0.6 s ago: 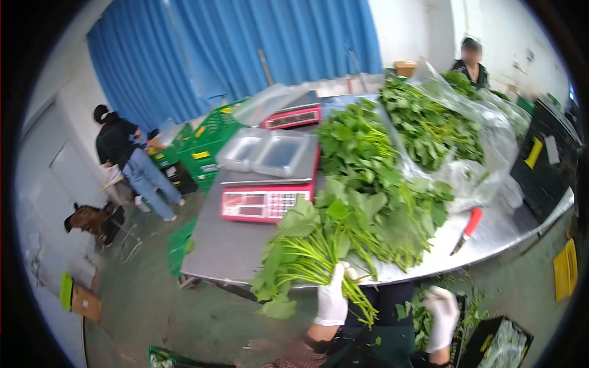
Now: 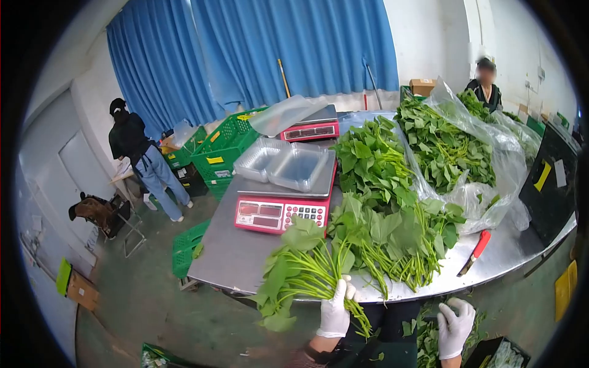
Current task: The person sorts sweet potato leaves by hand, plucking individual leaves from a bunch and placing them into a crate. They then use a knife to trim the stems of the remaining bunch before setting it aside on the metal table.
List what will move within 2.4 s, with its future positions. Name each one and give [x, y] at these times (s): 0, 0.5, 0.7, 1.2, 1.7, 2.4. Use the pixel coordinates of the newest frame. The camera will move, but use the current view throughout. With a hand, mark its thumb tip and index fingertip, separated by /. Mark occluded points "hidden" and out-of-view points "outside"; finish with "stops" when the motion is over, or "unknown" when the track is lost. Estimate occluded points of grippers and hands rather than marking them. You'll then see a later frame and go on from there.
bunch of sweet potato leaves: [308, 274] [332, 266] [339, 271] [338, 270] [340, 271] [354, 270]
sweet potato leaf sprig: hidden hidden hidden [406, 269] [389, 274] [415, 287]
left hand: [342, 281]/[352, 280] [370, 295]/[375, 296] [380, 303]/[378, 305] [369, 300]/[375, 305] [367, 299]/[371, 303] [378, 314]/[385, 309]
right hand: [434, 319]/[439, 308] [368, 336]/[376, 308] [383, 301]/[392, 277] [404, 299]/[400, 291] [382, 335]/[379, 325] [386, 312]/[380, 309]

